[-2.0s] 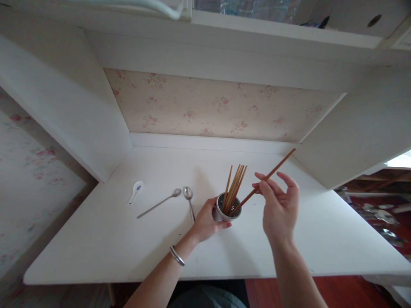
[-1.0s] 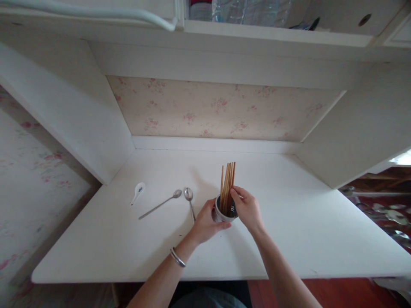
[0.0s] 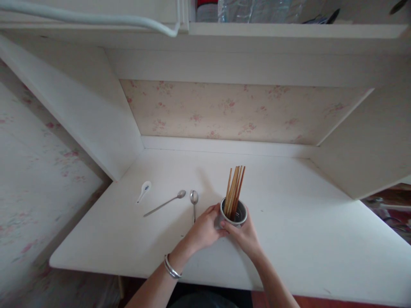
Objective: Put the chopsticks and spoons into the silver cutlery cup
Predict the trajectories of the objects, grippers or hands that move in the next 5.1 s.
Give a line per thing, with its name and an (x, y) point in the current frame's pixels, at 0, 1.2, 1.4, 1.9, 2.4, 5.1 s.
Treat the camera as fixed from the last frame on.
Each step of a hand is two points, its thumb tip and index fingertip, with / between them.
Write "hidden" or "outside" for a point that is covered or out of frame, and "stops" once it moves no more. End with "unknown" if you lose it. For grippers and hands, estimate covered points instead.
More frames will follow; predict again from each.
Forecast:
steel tablespoon: (194, 206) (196, 209) (203, 197) (222, 186) (225, 195) hidden
long thin steel spoon: (166, 202) (166, 202) (166, 202) (166, 202) (166, 202) (242, 185)
left hand: (229, 233)/(229, 208) (200, 203)/(199, 207) (208, 191)/(206, 192) (226, 188)/(223, 194) (229, 202)/(222, 197) unknown
right hand: (222, 221)/(233, 202) (222, 219)/(234, 200) (222, 219)/(234, 200) (222, 219)/(234, 200) (223, 219)/(234, 200) (243, 178)/(265, 168)

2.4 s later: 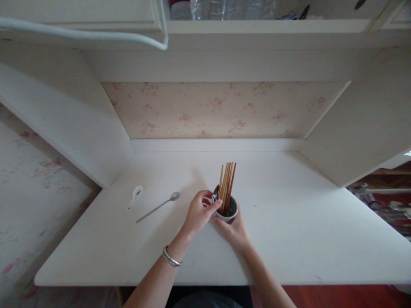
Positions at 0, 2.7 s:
long thin steel spoon: (159, 206) (232, 182)
right hand: (216, 217)/(226, 197) (231, 175)/(253, 164)

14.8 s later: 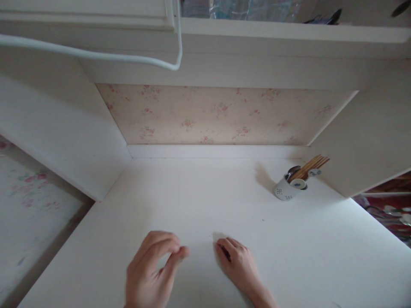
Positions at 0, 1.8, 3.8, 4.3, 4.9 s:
silver perforated cutlery cup: (287, 188) (262, 198) (213, 265) (212, 263) (209, 262)
bunch of wooden chopsticks: (308, 168) (269, 172) (150, 186) (153, 189) (157, 192)
steel tablespoon: (292, 172) (260, 178) (145, 189) stops
long thin steel spoon: (311, 175) (275, 176) (155, 191) (159, 191) (165, 190)
white ceramic soup spoon: (298, 183) (270, 191) hidden hidden (153, 180)
right hand: (219, 245)/(217, 249) (250, 204)/(257, 195) (220, 250)/(204, 249) (218, 251)/(204, 248) (217, 253)/(205, 247)

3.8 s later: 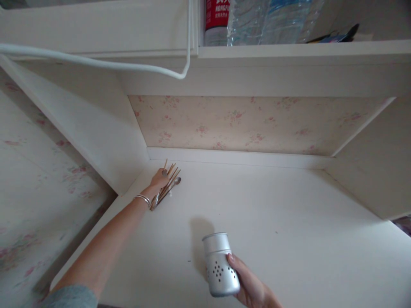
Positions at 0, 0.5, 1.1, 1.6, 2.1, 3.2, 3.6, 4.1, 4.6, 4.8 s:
silver perforated cutlery cup: (221, 265) (220, 263) (217, 261) (216, 260) (210, 231) (191, 169) stops
bunch of wooden chopsticks: (164, 186) (167, 188) (170, 192) (163, 188) (160, 190) stops
long thin steel spoon: (168, 191) (173, 191) (178, 190) (169, 194) stops
right hand: (228, 254)/(212, 252) (226, 255)/(212, 251) (225, 256)/(213, 249) (225, 256)/(213, 250) (214, 234)/(211, 221) (193, 176)/(199, 168) (215, 209)/(215, 205) (210, 241)/(210, 247) stops

